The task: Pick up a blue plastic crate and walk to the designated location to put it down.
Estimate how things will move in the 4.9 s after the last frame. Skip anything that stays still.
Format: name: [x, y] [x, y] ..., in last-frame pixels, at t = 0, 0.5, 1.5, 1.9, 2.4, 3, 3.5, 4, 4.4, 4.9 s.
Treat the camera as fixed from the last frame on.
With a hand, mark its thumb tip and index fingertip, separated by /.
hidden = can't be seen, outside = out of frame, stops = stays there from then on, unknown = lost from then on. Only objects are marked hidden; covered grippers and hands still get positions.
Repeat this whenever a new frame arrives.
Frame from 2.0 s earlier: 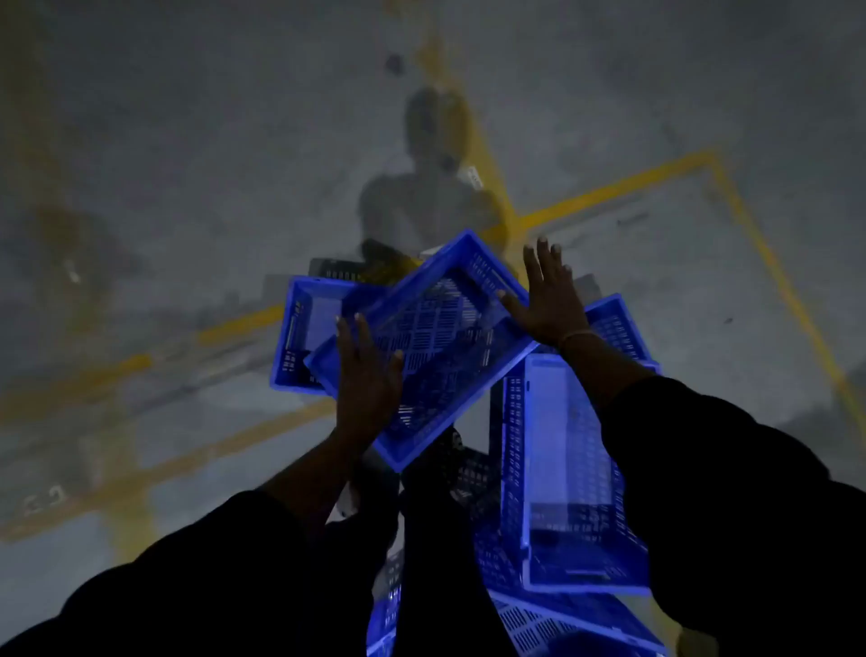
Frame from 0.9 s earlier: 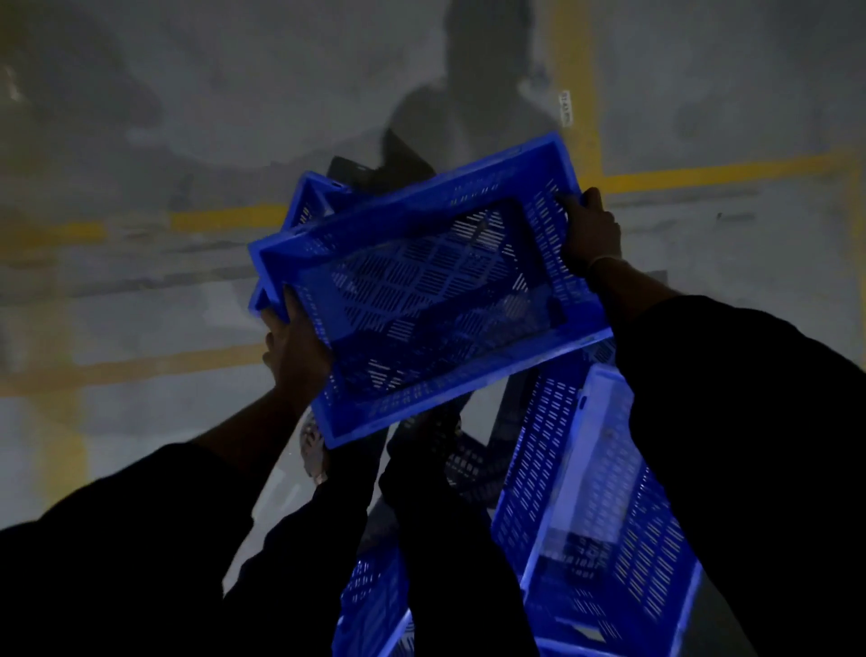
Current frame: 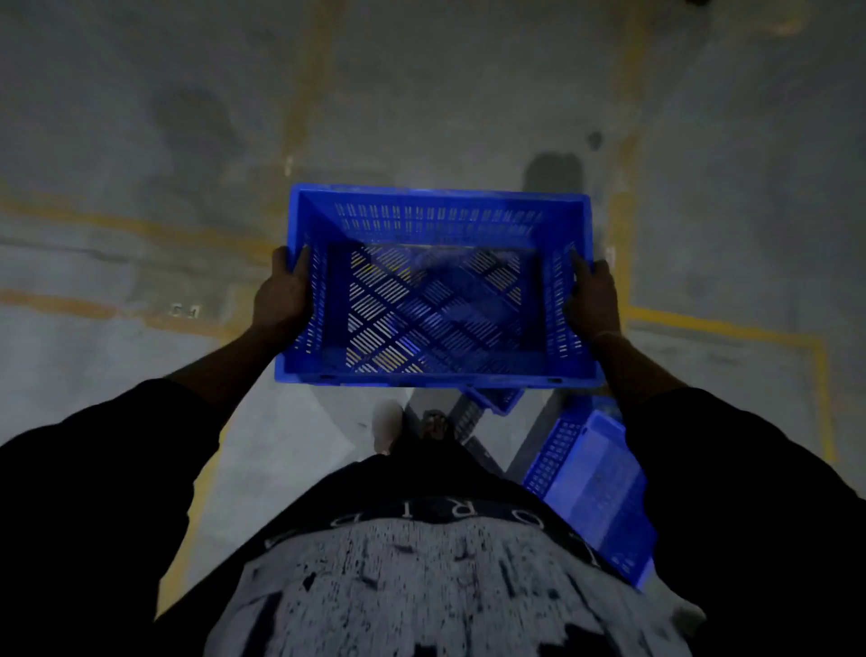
blue perforated plastic crate: [438, 290] [306, 294] outside outside outside outside outside outside outside outside
left hand: [314, 288]/[306, 248] [153, 352]/[126, 319] outside outside outside outside outside outside outside outside
right hand: [573, 294]/[578, 254] [449, 231]/[438, 187] outside outside outside outside outside outside outside outside

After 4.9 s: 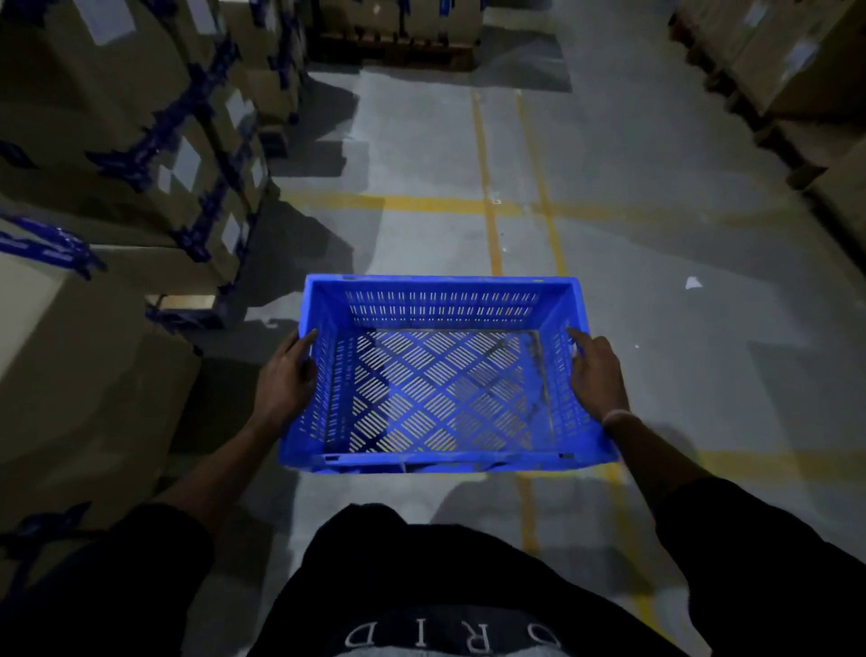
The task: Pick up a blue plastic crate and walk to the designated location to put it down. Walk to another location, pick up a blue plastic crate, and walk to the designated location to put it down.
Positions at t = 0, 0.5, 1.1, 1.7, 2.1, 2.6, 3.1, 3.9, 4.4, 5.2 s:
blue perforated plastic crate: [445, 375] [432, 226] [453, 141] [454, 146] [450, 184] [450, 203] stops
left hand: [315, 373]/[316, 335] [338, 210]/[342, 192] [384, 127]/[386, 113] [396, 134]/[398, 125] [403, 177]/[404, 170] [409, 198]/[409, 191] [415, 192]/[414, 186] [460, 85]/[460, 77] [494, 67]/[498, 63] [548, 145]/[568, 154]
right hand: [580, 356]/[573, 334] [527, 206]/[527, 200] [526, 138]/[523, 125] [512, 144]/[511, 134] [498, 183]/[497, 173] [493, 205]/[492, 195] [488, 203]/[491, 194] [508, 98]/[524, 92] [537, 82]/[560, 89] [556, 192]/[575, 220]

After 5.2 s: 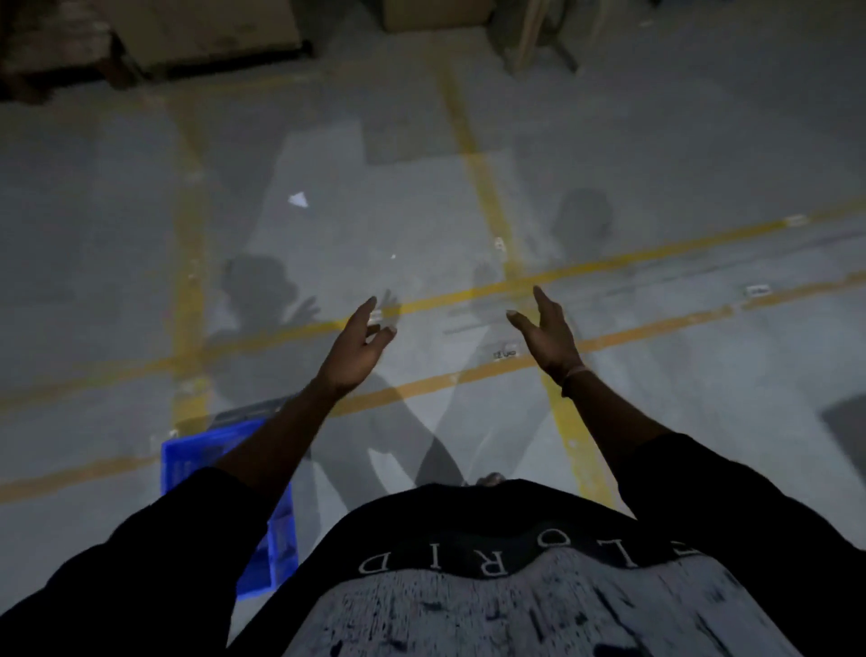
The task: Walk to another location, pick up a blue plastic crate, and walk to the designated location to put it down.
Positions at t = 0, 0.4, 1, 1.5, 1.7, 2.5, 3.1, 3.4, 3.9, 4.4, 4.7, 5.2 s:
left hand: [396, 329]/[378, 301] [589, 286]/[577, 255] [767, 215]/[764, 194] outside outside outside outside outside outside outside outside outside
right hand: [510, 311]/[535, 287] [697, 310]/[723, 299] outside outside outside outside outside outside outside outside outside outside

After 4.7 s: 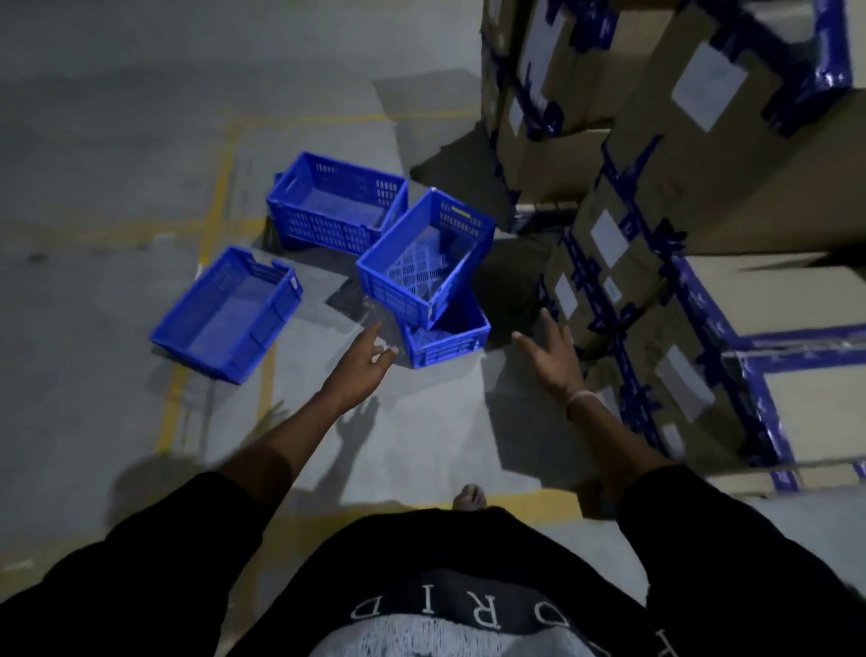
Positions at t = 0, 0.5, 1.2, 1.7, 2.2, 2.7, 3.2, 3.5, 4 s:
blue perforated plastic crate with white corner sticker: [425, 257] [425, 257] [425, 257] [429, 264] [428, 270] [424, 247] [401, 219] [374, 222] [340, 258]
left hand: [395, 347]/[381, 318] [424, 238]/[405, 223] [412, 227]/[394, 225] [405, 262]/[384, 261] [399, 280]/[375, 277] [381, 265]/[359, 255] [339, 242]/[312, 224] [319, 244]/[291, 237] [313, 312]/[271, 304]
right hand: [517, 333]/[543, 311] [506, 193]/[522, 176] [464, 175]/[468, 165] [452, 207]/[452, 196] [449, 214]/[450, 203] [462, 192]/[454, 178] [459, 148]/[440, 133] [434, 135]/[414, 124] [384, 146]/[359, 137]

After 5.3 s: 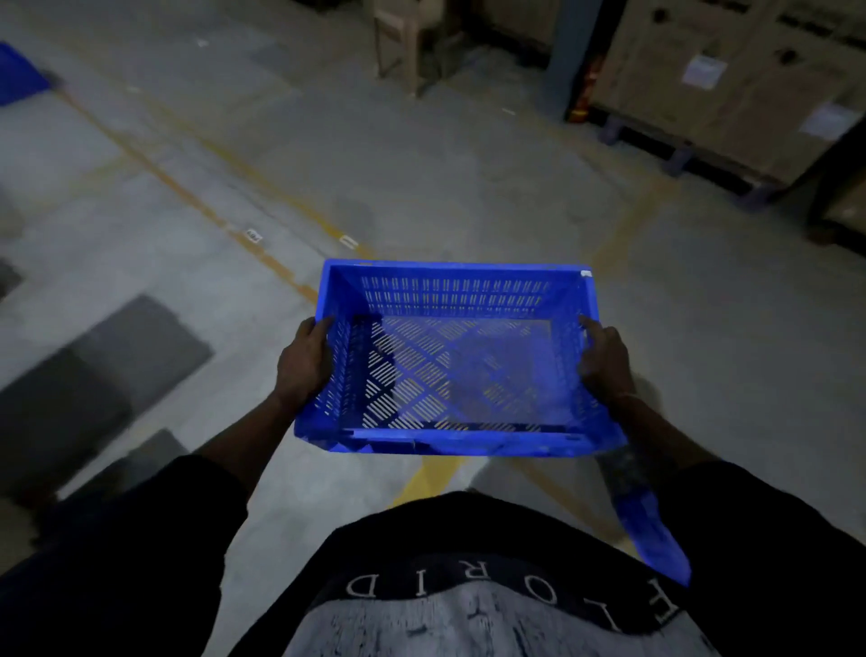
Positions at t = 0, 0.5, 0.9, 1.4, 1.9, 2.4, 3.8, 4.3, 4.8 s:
blue perforated plastic crate with white corner sticker: [459, 359] [364, 270] [261, 218] [176, 153] [93, 77] outside outside outside outside
left hand: [331, 349]/[330, 321] [251, 319]/[234, 294] [159, 271]/[139, 252] [88, 208]/[60, 183] [9, 121]/outside outside outside outside outside
right hand: [590, 357]/[586, 326] [468, 228]/[452, 206] [358, 179]/[341, 161] [262, 118]/[248, 105] [177, 47]/[162, 36] [91, 24]/[79, 14] outside outside outside

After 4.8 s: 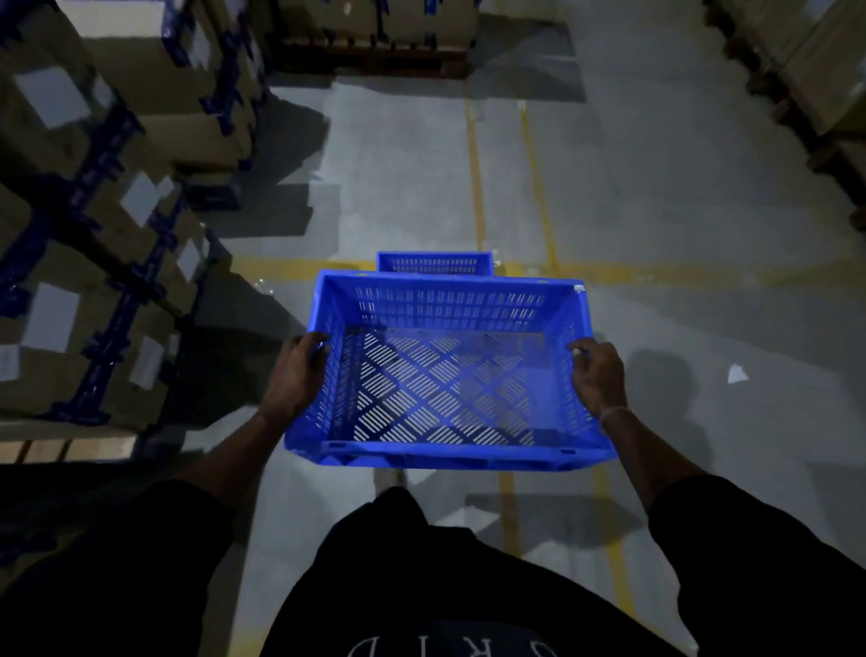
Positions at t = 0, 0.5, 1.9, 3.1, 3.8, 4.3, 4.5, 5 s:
blue perforated plastic crate with white corner sticker: [449, 373] [435, 242] [434, 255] stops
left hand: [325, 355]/[328, 341] [339, 243]/[344, 226] [377, 259]/[382, 247] [398, 266]/[381, 253] [437, 221]/[434, 189] [486, 244]/[492, 217] [512, 279]/[522, 251] [601, 440]/[637, 411]
right hand: [580, 358]/[572, 353] [534, 247]/[526, 237] [495, 265]/[492, 251] [483, 269]/[492, 249] [498, 223]/[520, 208] [543, 271]/[576, 266] [570, 311]/[608, 315] [633, 544]/[681, 585]

